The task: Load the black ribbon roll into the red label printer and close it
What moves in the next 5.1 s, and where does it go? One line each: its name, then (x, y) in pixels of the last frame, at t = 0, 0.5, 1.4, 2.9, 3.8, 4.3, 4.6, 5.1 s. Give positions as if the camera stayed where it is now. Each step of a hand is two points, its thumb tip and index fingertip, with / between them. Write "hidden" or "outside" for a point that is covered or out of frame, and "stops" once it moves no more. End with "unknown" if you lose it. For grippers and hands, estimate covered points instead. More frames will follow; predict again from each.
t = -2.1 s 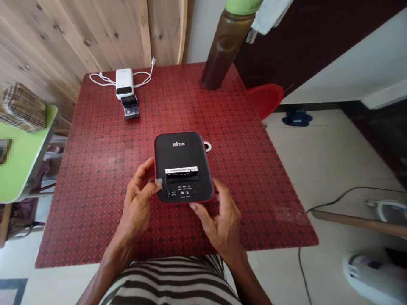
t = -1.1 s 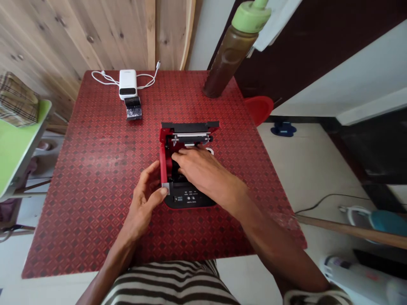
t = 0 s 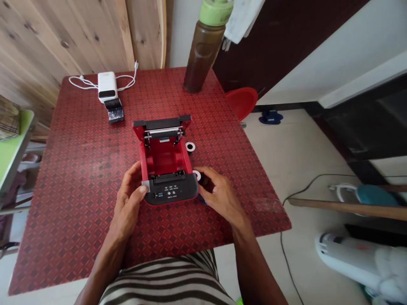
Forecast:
black ribbon roll with white core: (190, 147) (190, 147) (194, 172) (163, 163) (166, 168) hidden hidden hidden
left hand: (143, 183)/(141, 163) (143, 183)/(142, 163) (145, 183)/(143, 162) (147, 183)/(144, 163) (151, 129)/(145, 136) (155, 170)/(143, 142) (154, 172)/(142, 144) (148, 177)/(142, 153)
right hand: (195, 183)/(188, 176) (213, 171)/(205, 161) (200, 182)/(187, 166) (166, 170)/(164, 179) (184, 179)/(174, 183) (182, 179)/(173, 184) (181, 180)/(174, 182) (196, 187)/(192, 167)

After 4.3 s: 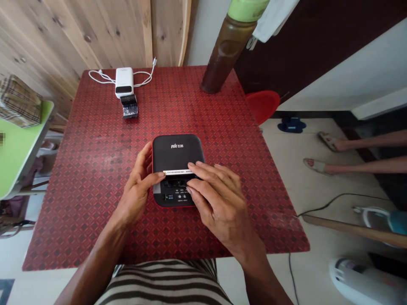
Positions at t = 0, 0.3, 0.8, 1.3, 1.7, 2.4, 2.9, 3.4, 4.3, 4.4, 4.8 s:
black ribbon roll with white core: (210, 183) (210, 183) (210, 183) (210, 183) (210, 183) (210, 183) (210, 183) (210, 183) (209, 182) (214, 183) (202, 178)
black ribbon roll with white core: hidden hidden hidden hidden (177, 166) (173, 163) (180, 162) (230, 143) (206, 155) stops
left hand: (166, 170)/(156, 140) (165, 172)/(155, 142) (158, 177)/(154, 151) (161, 180)/(155, 154) (160, 180)/(154, 154) stops
right hand: (194, 183)/(184, 187) (192, 184)/(185, 185) (208, 192)/(207, 172) (208, 194)/(215, 175) (208, 194)/(216, 175) (174, 160)/(167, 162) (183, 165)/(180, 166) (217, 145)/(228, 142) (208, 191)/(202, 181) (209, 188)/(204, 181) (205, 181)/(194, 170)

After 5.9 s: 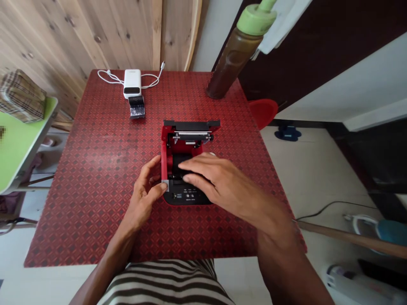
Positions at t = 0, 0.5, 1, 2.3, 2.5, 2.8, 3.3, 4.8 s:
black ribbon roll with white core: (182, 164) (183, 165) (184, 167) hidden hidden hidden (184, 168) (257, 184)
left hand: (167, 181)/(162, 157) (166, 181)/(162, 157) (155, 118)/(168, 123) (167, 169)/(164, 151) (168, 179)/(163, 156) (170, 178)/(165, 156) (167, 178)/(164, 156) (167, 182)/(163, 157)
right hand: (183, 171)/(177, 175) (183, 175)/(183, 187) (191, 181)/(184, 182) (197, 188)/(188, 177) (209, 194)/(217, 174) (202, 202)/(220, 179) (207, 199)/(221, 175) (241, 186)/(251, 178)

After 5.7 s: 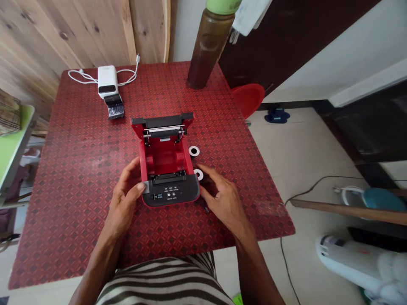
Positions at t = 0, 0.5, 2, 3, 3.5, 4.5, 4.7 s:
black ribbon roll with white core: (194, 152) (194, 152) (161, 158) (159, 160) (162, 163) hidden hidden
left hand: (143, 180)/(141, 158) (143, 175)/(142, 159) (138, 171)/(143, 161) (136, 170)/(141, 162) (128, 115)/(139, 126) (150, 169)/(146, 148) (146, 169)/(145, 152)
right hand: (200, 184)/(194, 166) (192, 158)/(190, 145) (171, 161)/(165, 163) (167, 178)/(158, 174) (172, 177)/(164, 184) (172, 185)/(162, 184) (174, 188)/(164, 181)

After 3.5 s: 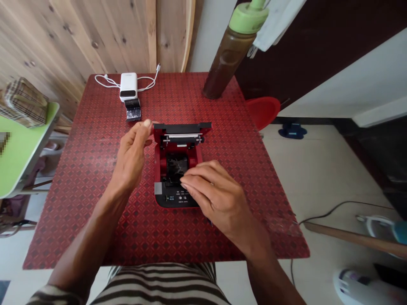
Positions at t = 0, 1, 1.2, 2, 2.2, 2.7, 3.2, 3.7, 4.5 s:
black ribbon roll with white core: (177, 165) hidden hidden hidden hidden (178, 165) (175, 166) (173, 162) (218, 154)
left hand: (151, 118)/(158, 129) (165, 171)/(161, 150) (160, 170)/(159, 154) (159, 181)/(156, 164) (160, 181)/(158, 163) (161, 181)/(158, 164) (160, 189)/(156, 161) (178, 208)/(156, 160) (176, 204)/(156, 160)
right hand: (186, 180)/(177, 186) (184, 188)/(175, 186) (187, 191)/(178, 183) (215, 186)/(207, 180) (215, 186)/(206, 180) (217, 183)/(209, 178) (176, 162)/(169, 165) (176, 158)/(167, 154) (211, 159)/(218, 149)

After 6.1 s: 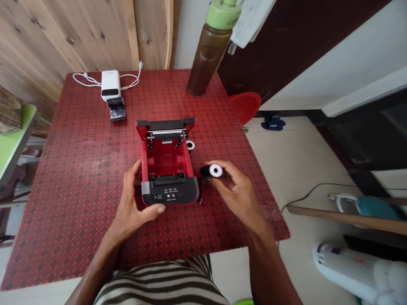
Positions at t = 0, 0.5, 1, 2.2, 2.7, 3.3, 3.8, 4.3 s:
black ribbon roll with white core: (214, 171) (165, 164) (164, 165) (162, 165) (163, 165) hidden hidden hidden
left hand: (163, 202)/(142, 160) (163, 204)/(143, 160) (164, 205)/(143, 160) (164, 204)/(143, 160) (136, 174)/(133, 148) (146, 149)/(140, 147) (151, 171)/(147, 152) (142, 175)/(144, 162)
right hand: (210, 176)/(205, 165) (172, 164)/(164, 168) (163, 158)/(162, 166) (168, 167)/(164, 177) (174, 178)/(168, 186) (182, 187)/(172, 192) (171, 190)/(169, 179) (185, 194)/(188, 174)

